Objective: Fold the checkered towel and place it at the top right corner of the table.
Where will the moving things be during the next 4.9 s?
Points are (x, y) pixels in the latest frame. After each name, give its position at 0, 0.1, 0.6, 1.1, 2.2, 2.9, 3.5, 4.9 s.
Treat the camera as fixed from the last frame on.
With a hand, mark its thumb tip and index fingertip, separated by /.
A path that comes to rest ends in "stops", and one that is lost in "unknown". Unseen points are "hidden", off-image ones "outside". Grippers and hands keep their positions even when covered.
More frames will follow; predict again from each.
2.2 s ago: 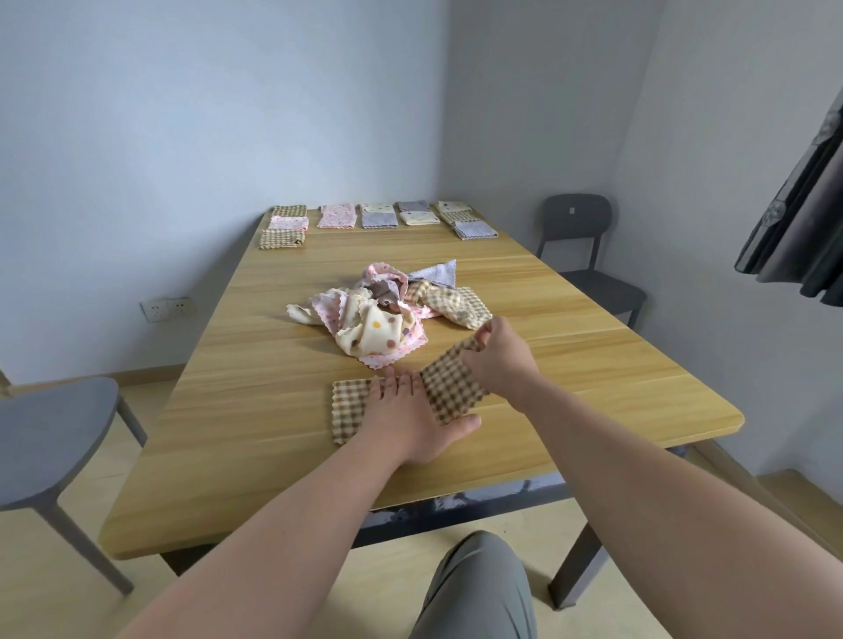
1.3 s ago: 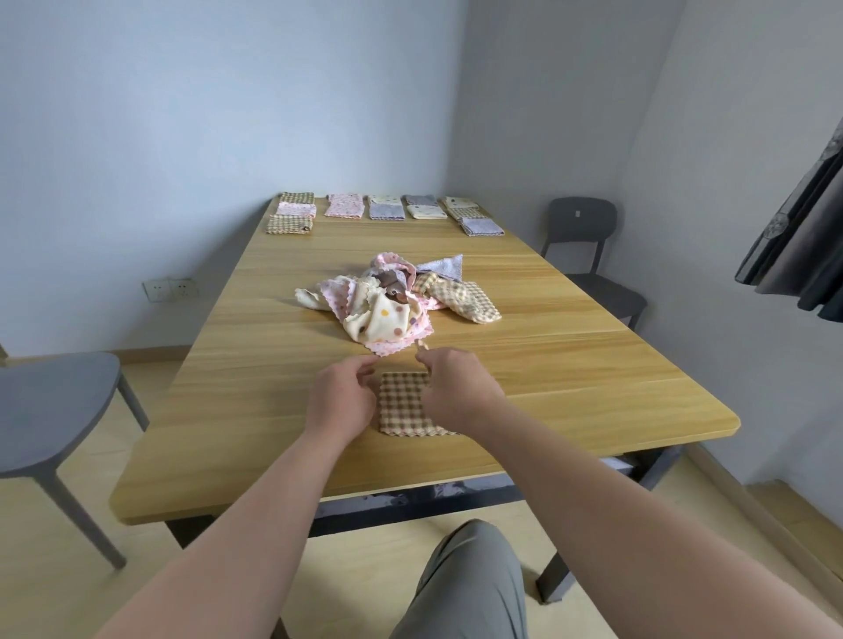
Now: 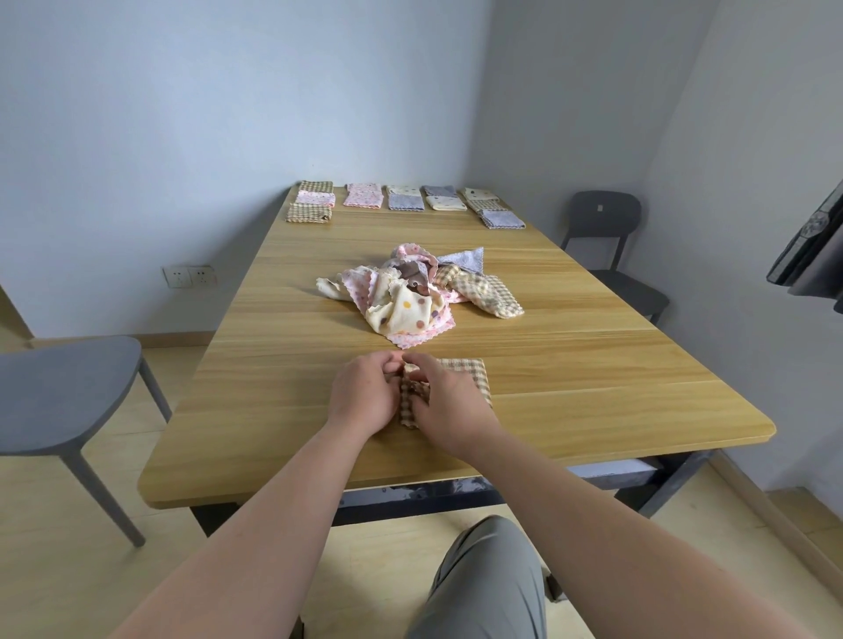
brown checkered towel: (445, 389) (446, 389) (457, 398) (450, 396) (470, 380) (674, 254) outside (518, 169)
left hand: (388, 373)/(402, 351) (389, 374)/(404, 350) (452, 377)/(458, 348) (440, 397)/(438, 358) (461, 369)/(463, 351) (686, 206)/(679, 226) outside (511, 158)/(513, 149)
right hand: (421, 393)/(407, 348) (419, 395)/(407, 349) (480, 350)/(467, 332) (470, 380)/(468, 353) (508, 363)/(511, 360) (729, 218)/(733, 231) outside (544, 156)/(538, 156)

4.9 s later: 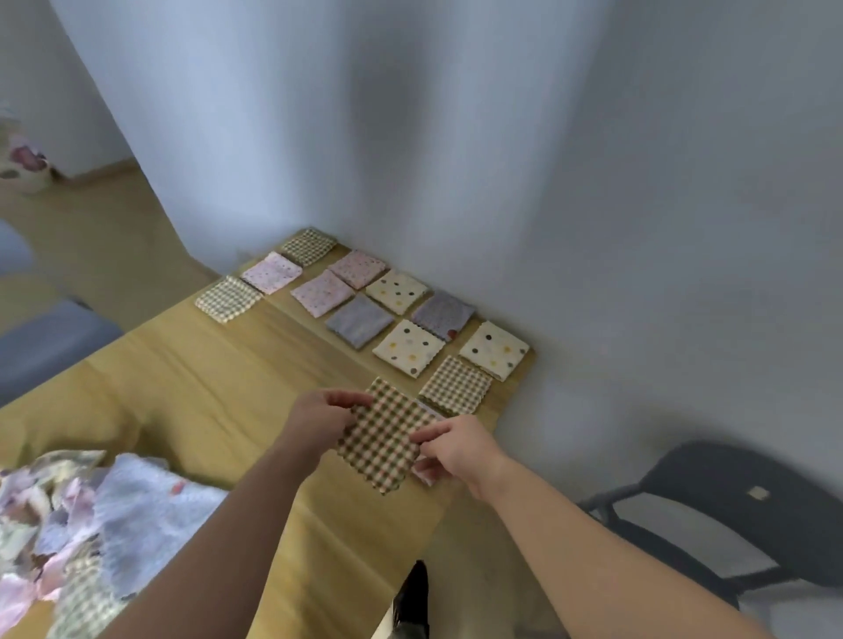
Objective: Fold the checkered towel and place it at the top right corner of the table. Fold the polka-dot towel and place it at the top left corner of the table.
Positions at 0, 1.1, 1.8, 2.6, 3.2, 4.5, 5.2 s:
brown checkered towel: (386, 433) (374, 393) stops
left hand: (342, 425)/(370, 406) (333, 387)/(351, 373) outside outside outside outside outside
right hand: (429, 450)/(413, 445) (401, 394)/(387, 391) outside outside outside outside outside

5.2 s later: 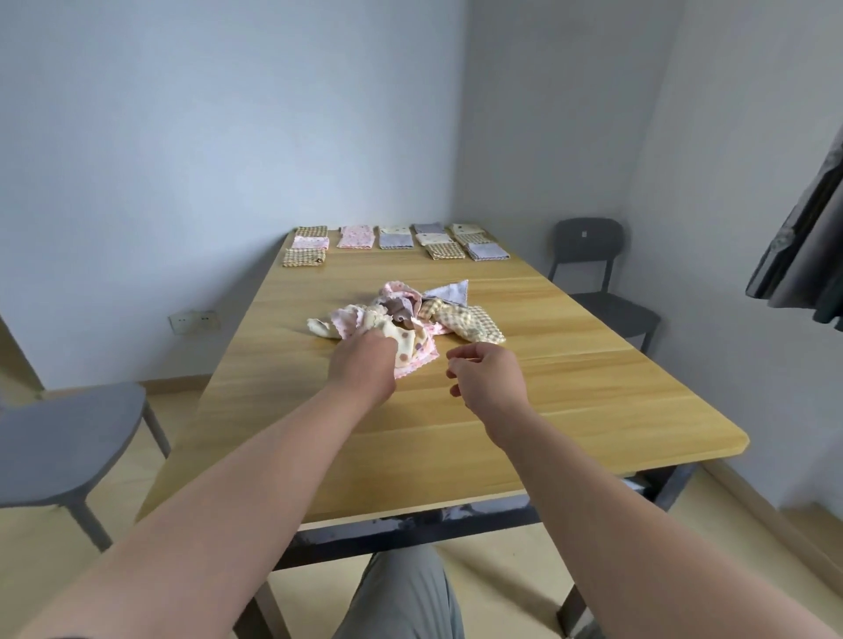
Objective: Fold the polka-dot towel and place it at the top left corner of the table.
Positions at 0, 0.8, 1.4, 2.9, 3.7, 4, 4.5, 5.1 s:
cream polka-dot towel: (393, 336) (390, 339) (384, 321) (415, 393) (407, 358) (411, 345) (410, 418) (406, 435)
left hand: (371, 360)/(387, 355) (362, 371)/(379, 373) (354, 320)/(379, 300) (384, 289)/(385, 284) (333, 311)/(327, 302) (318, 266)/(329, 277) (337, 341)/(333, 343) (331, 390)/(334, 384)
right hand: (459, 364)/(446, 360) (440, 359)/(430, 355) (459, 353)/(448, 347) (468, 296)/(464, 316) (489, 265)/(487, 293) (492, 264)/(497, 296) (471, 318)/(472, 335) (470, 366)/(467, 370)

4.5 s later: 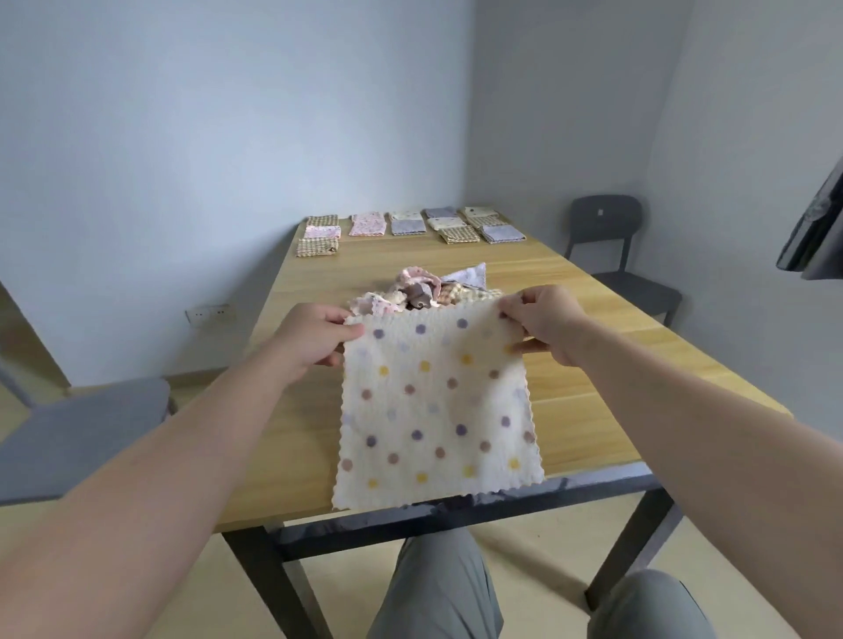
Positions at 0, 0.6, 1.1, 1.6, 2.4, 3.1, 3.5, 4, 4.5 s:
cream polka-dot towel: (436, 404) (434, 419) (437, 428) (436, 432) (427, 421) (433, 408) (447, 430) (451, 425) (457, 428)
left hand: (362, 328)/(358, 331) (358, 378)/(362, 372) (364, 451)/(372, 443) (370, 478)/(370, 480) (424, 464)/(395, 437) (391, 381)/(368, 360) (399, 393)/(372, 383) (440, 411)/(427, 376) (432, 416)/(418, 385)
right hand: (499, 300)/(501, 317) (500, 349)/(496, 354) (524, 416)/(511, 418) (528, 435)/(516, 436) (510, 388)/(505, 392) (509, 350)/(510, 363) (507, 367)/(509, 373) (458, 399)/(456, 378) (488, 409)/(488, 382)

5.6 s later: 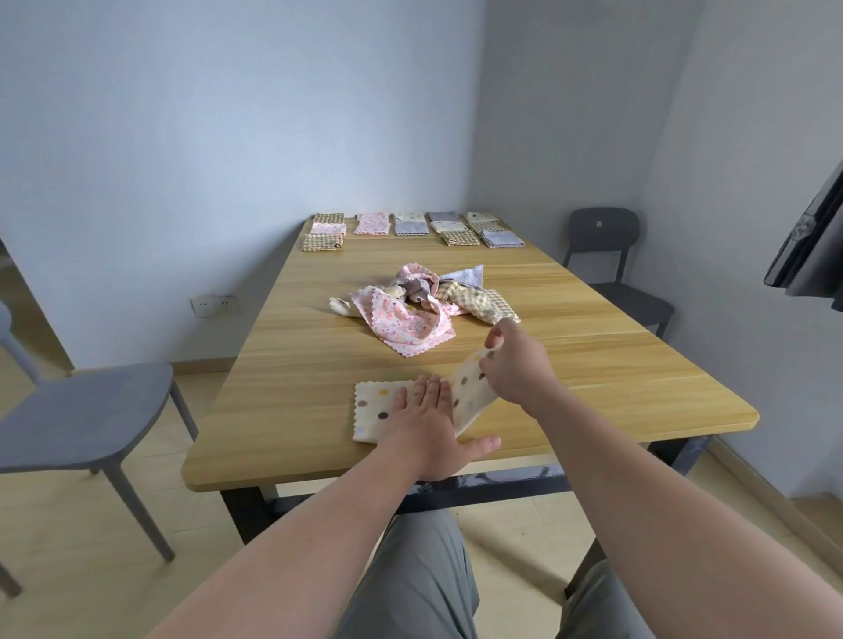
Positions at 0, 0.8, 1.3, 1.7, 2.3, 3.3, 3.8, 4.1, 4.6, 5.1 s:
cream polka-dot towel: (428, 402) (421, 409) (399, 402) (400, 401) (382, 408) (407, 410) (389, 412) (390, 422) (415, 400) (438, 338)
left hand: (496, 435)/(441, 377) (405, 417)/(389, 362) (359, 406)/(358, 386) (357, 406)/(360, 387) (367, 392)/(365, 379) (385, 411)/(401, 381) (400, 484)/(392, 439) (365, 434)/(373, 417) (375, 351)/(380, 363) (425, 303)/(429, 306)
right hand: (492, 353)/(489, 344) (456, 363)/(446, 327) (388, 405)/(371, 358) (369, 410)/(355, 379) (390, 395)/(390, 372) (445, 408)/(419, 392) (411, 450)/(419, 416) (418, 450)/(420, 435) (443, 346)/(444, 364) (453, 293)/(457, 308)

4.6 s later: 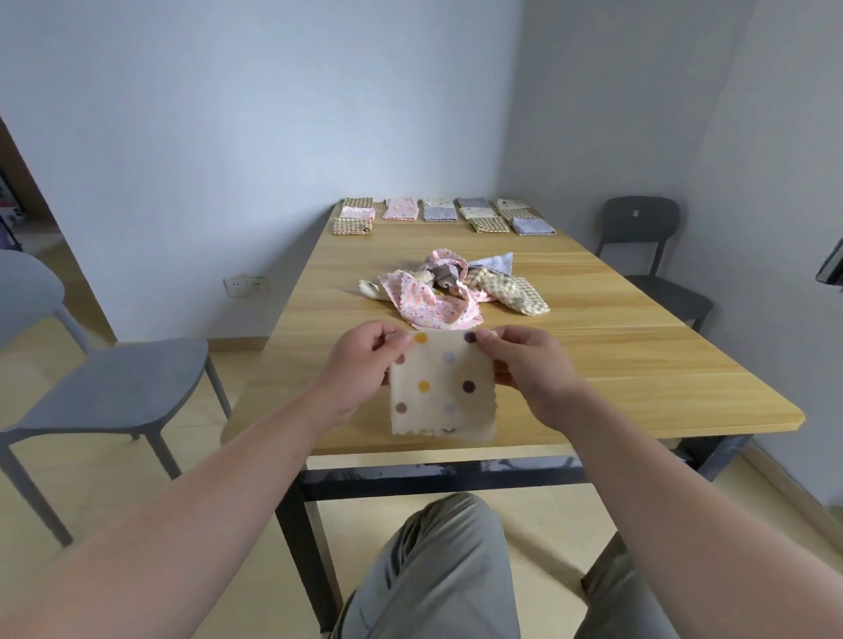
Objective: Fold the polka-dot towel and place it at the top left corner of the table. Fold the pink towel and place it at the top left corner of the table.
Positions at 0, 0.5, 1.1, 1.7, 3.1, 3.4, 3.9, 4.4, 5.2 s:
cream polka-dot towel: (443, 383) (465, 324) (406, 212) (296, 188) (401, 227) stops
left hand: (405, 333)/(410, 345) (454, 287)/(457, 290) (390, 152)/(390, 157) (274, 127)/(280, 138) (385, 205)/(397, 208) (370, 208)/(373, 211) (362, 216)/(364, 221) (367, 219)/(358, 215) (375, 242)/(376, 249)
right hand: (473, 329)/(473, 348) (482, 278)/(486, 293) (428, 146)/(429, 158) (290, 148)/(300, 170) (401, 209)/(421, 216) (375, 211)/(378, 214) (368, 220)/(369, 224) (384, 218)/(382, 221) (394, 269)/(392, 271)

